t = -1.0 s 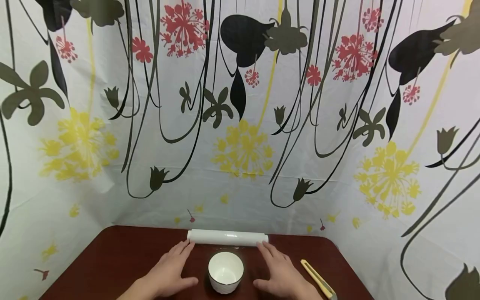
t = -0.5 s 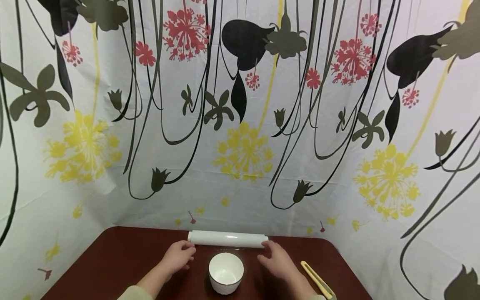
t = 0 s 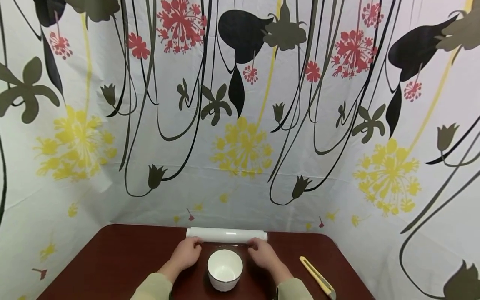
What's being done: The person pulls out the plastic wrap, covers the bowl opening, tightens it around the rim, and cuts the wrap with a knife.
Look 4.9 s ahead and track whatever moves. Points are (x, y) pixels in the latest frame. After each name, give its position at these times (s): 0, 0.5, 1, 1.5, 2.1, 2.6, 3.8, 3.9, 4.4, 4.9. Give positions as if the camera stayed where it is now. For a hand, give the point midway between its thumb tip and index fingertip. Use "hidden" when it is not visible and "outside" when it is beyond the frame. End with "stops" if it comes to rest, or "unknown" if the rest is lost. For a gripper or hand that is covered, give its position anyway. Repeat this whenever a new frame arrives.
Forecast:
left hand: (205, 244) (211, 250) (210, 253) (210, 258) (209, 257) (210, 247) (208, 241) (208, 240) (207, 237) (208, 233)
right hand: (252, 246) (245, 250) (245, 252) (245, 259) (247, 262) (247, 252) (254, 241) (254, 240) (254, 236) (255, 232)

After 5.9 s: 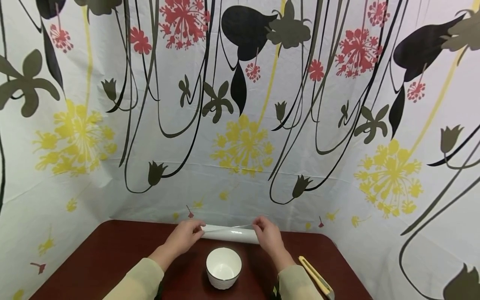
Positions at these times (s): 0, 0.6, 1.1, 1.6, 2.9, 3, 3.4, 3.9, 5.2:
left hand: (209, 231) (207, 235) (205, 227) (204, 222) (205, 216) (205, 215) (205, 213) (204, 209) (203, 209)
right hand: (257, 226) (258, 224) (259, 223) (259, 221) (262, 215) (262, 215) (263, 212) (264, 208) (267, 213)

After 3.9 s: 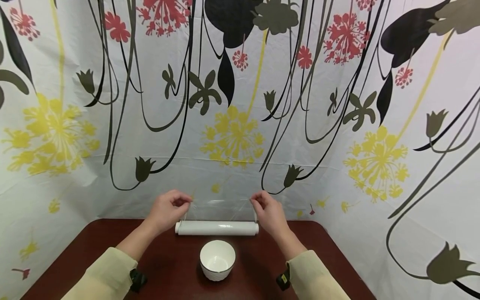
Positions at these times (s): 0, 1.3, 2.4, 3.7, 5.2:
left hand: (194, 204) (193, 204) (190, 231) (186, 270) (199, 284)
right hand: (255, 200) (258, 205) (260, 233) (260, 272) (251, 281)

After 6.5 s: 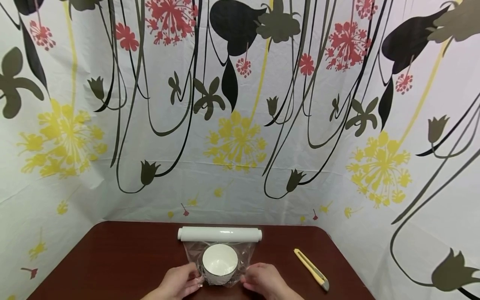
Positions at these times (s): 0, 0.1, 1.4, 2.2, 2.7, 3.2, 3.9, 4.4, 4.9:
left hand: (203, 271) (203, 268) (203, 283) (206, 276) (205, 269) (205, 270) (208, 269) (212, 273) (217, 279)
right hand: (249, 272) (248, 269) (241, 279) (241, 278) (240, 270) (239, 270) (240, 273) (237, 275) (237, 277)

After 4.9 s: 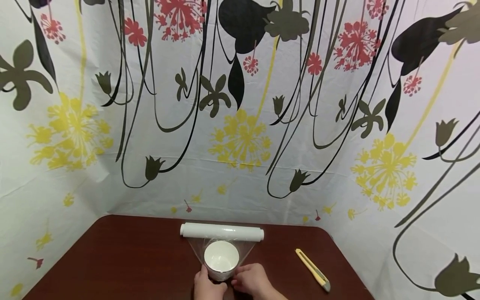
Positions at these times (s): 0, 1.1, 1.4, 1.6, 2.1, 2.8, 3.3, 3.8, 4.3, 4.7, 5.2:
roll of plastic wrap: (222, 232) (222, 235) (222, 235) (222, 234) (222, 235) (222, 235) (223, 235) (222, 235) (223, 238) (231, 237) (237, 238)
white bowl: (221, 261) (220, 261) (220, 261) (220, 260) (219, 260) (218, 260) (217, 260) (217, 262) (216, 264) (215, 264) (211, 261)
right hand: (239, 275) (239, 268) (241, 269) (240, 269) (240, 267) (239, 267) (257, 243) (256, 232) (254, 243) (261, 247) (266, 253)

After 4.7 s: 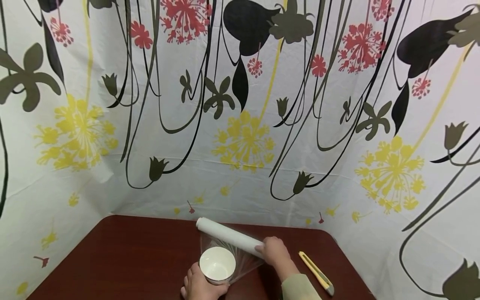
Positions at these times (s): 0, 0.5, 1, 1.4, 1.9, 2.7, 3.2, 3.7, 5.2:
roll of plastic wrap: (234, 238) (240, 240) (251, 249) (258, 256) (261, 262) (262, 262) (261, 261) (262, 261) (265, 260)
white bowl: (217, 266) (214, 262) (214, 261) (215, 259) (216, 259) (215, 260) (214, 259) (211, 259) (201, 258)
left hand: (218, 275) (214, 271) (214, 269) (216, 264) (214, 263) (214, 263) (212, 263) (210, 263) (199, 261)
right hand: (264, 249) (269, 256) (275, 272) (276, 285) (274, 296) (272, 277) (265, 279) (264, 277) (272, 275)

